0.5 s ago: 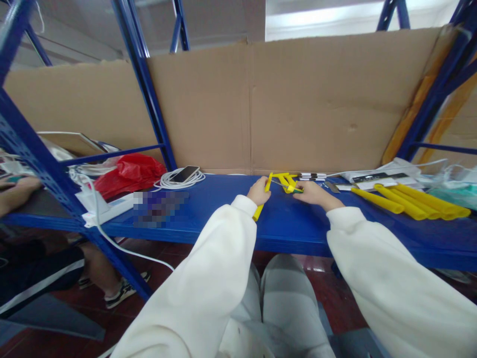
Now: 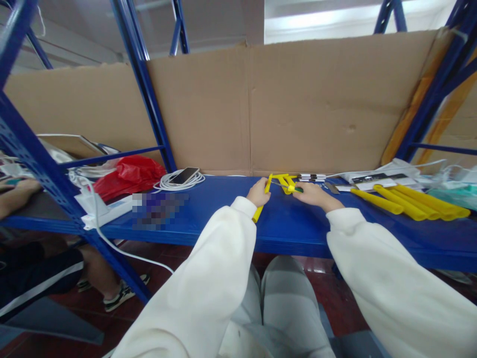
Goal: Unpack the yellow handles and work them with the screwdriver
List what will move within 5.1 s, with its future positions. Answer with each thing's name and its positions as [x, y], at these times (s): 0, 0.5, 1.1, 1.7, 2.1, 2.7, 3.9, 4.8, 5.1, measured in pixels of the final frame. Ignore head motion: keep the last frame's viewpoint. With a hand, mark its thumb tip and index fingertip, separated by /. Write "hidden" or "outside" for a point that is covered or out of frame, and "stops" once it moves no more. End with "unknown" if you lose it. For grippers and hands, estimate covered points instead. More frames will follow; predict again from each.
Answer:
yellow T-shaped scraper handle: [264, 197] [264, 197] [264, 197] [268, 197] stops
green and yellow screwdriver: [296, 189] [296, 190] [293, 195] [291, 200] [295, 200] stops
left hand: [268, 194]/[271, 184] [269, 194]/[272, 185] [269, 193]/[272, 184] [273, 195]/[278, 185] [276, 197]/[282, 186] [277, 198]/[283, 188] [275, 196]/[280, 184] stops
right hand: [291, 193]/[289, 190] [294, 194]/[292, 188] [290, 200]/[291, 199] [283, 195]/[282, 193] [282, 188]/[280, 188] [284, 187]/[284, 191] [330, 189]/[328, 189] [329, 178]/[328, 180] [300, 181]/[296, 180]

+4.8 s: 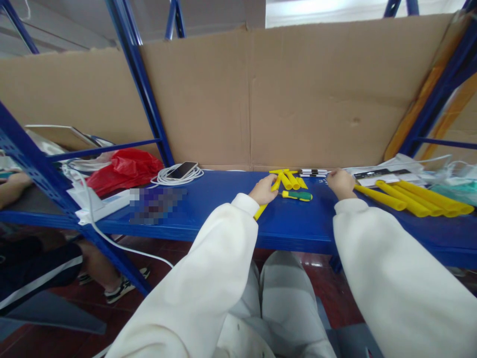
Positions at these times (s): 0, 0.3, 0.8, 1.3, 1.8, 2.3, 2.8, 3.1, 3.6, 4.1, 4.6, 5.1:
yellow T-shaped scraper handle: [271, 192] [271, 191] [274, 193] [272, 192] [270, 192] [271, 192] [271, 192] [271, 191] [274, 191] [273, 192] [269, 192] [259, 189]
thin metal blade: hidden hidden [289, 174] [299, 166] [332, 181] stops
small yellow clamp plate: hidden hidden hidden hidden hidden hidden hidden hidden [285, 174] [290, 170] [307, 182] [301, 182]
left hand: [275, 192]/[281, 180] [276, 189]/[280, 177] [284, 192]/[285, 179] [280, 190]/[282, 176] [278, 190]/[280, 176] [277, 190]/[281, 178] [277, 189]/[282, 176] [278, 189]/[284, 174] [281, 191]/[285, 174] [286, 190]/[286, 172] [279, 186]/[281, 171] [264, 172]/[259, 163]
right hand: [330, 174]/[328, 176] [301, 176]/[296, 175] [287, 182]/[291, 182] [299, 172]/[301, 173] [333, 183]/[333, 185] [330, 181]/[332, 184] [327, 178]/[331, 180] [312, 171]/[310, 170] [282, 178]/[282, 180] [287, 170]/[291, 175] [309, 182]/[308, 179] [307, 180]/[304, 178]

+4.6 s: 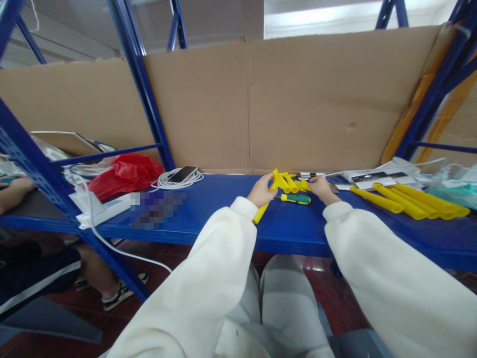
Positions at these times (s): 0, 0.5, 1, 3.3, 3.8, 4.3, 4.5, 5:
yellow T-shaped scraper handle: [268, 196] [258, 193] [256, 193] [257, 193] [257, 194] [258, 193] [257, 193] [259, 197]
left hand: [277, 190]/[280, 175] [263, 176]/[258, 167] [255, 175]/[248, 171] [258, 175]/[250, 170] [259, 175]/[250, 170] [259, 175]/[251, 171] [258, 176]/[251, 170] [263, 182]/[257, 172]
right hand: [307, 186]/[306, 182] [306, 184]/[303, 181] [272, 191]/[270, 193] unknown

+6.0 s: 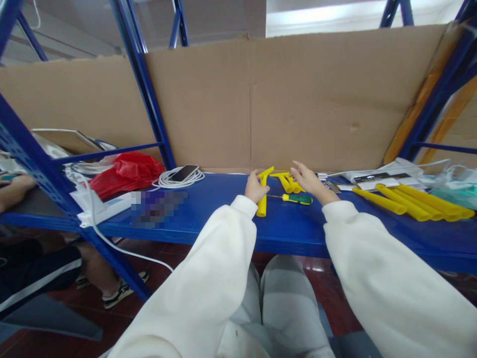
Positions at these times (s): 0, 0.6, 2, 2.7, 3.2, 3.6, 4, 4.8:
yellow T-shaped scraper handle: [263, 195] [268, 195] [276, 179] [280, 181] stops
left hand: [267, 189]/[259, 171] [275, 193]/[271, 173] [283, 183]/[280, 175] [286, 192]/[284, 183] [286, 190]/[287, 183] [284, 190]/[286, 182] [283, 190]/[286, 183] [278, 182]/[281, 172]
right hand: [289, 170]/[287, 161] [282, 178]/[276, 177] [299, 177]/[293, 165] [296, 178]/[290, 166] [296, 178]/[290, 167] [296, 178]/[289, 168] [297, 180]/[289, 170] [326, 178]/[325, 176]

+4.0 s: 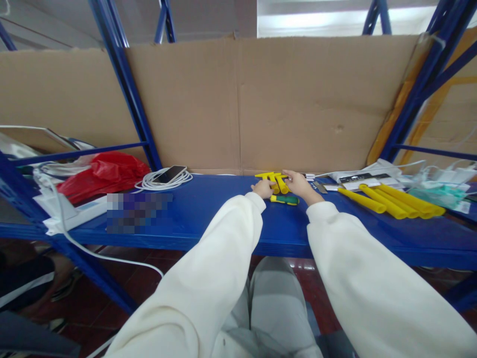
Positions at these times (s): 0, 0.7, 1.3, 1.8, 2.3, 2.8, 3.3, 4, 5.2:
yellow T-shaped scraper handle: [361, 200] [361, 200] [355, 195] [311, 152] [264, 172] [266, 173] [262, 176] [260, 181] [250, 180]
black and white card sleeve: [332, 188] [334, 184] [336, 181] [306, 141] [258, 165] [258, 167] [258, 167] [251, 173] [252, 172]
left hand: [273, 191]/[276, 184] [267, 183]/[270, 173] [254, 185]/[260, 178] [257, 176]/[249, 161] [259, 171]/[248, 159] [261, 176]/[257, 170] [261, 176]/[263, 173] [252, 173]/[249, 172] [234, 173]/[238, 171]
right hand: [286, 180]/[278, 171] [314, 178]/[314, 177] [345, 194]/[346, 190] [311, 159]/[315, 148] [267, 175]/[267, 163] [269, 176]/[268, 165] [263, 178]/[262, 164] [266, 174]/[270, 174] [262, 173]/[269, 177]

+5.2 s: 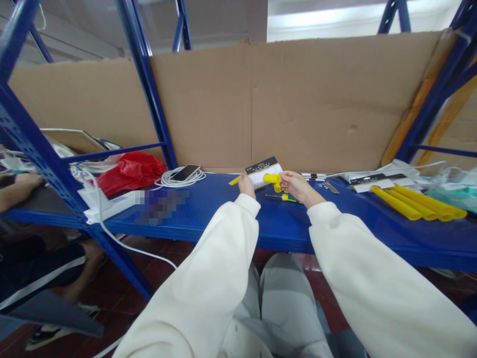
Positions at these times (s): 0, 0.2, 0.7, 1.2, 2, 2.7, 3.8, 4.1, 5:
green and yellow screwdriver: [291, 198] [291, 198] [291, 198] [291, 198] [291, 198] [291, 198] [296, 185] stops
yellow T-shaped scraper handle: [262, 179] [259, 179] [254, 184] [254, 188] [261, 191] [264, 193] [264, 200] stops
black and white card sleeve: [264, 171] [265, 170] [297, 161] [294, 165] [315, 173] stops
left hand: [246, 172]/[249, 170] [246, 174]/[248, 170] [248, 174]/[245, 171] [252, 179]/[248, 171] [261, 180]/[254, 172] [265, 178]/[266, 176] [273, 186]/[274, 187] stops
right hand: [274, 172]/[280, 176] [276, 170]/[283, 176] [309, 161]/[311, 166] [305, 165]/[310, 166] [323, 168]/[328, 167] [316, 165]/[319, 163] [294, 189]/[292, 187] [293, 190]/[292, 188] [297, 187]/[295, 183]

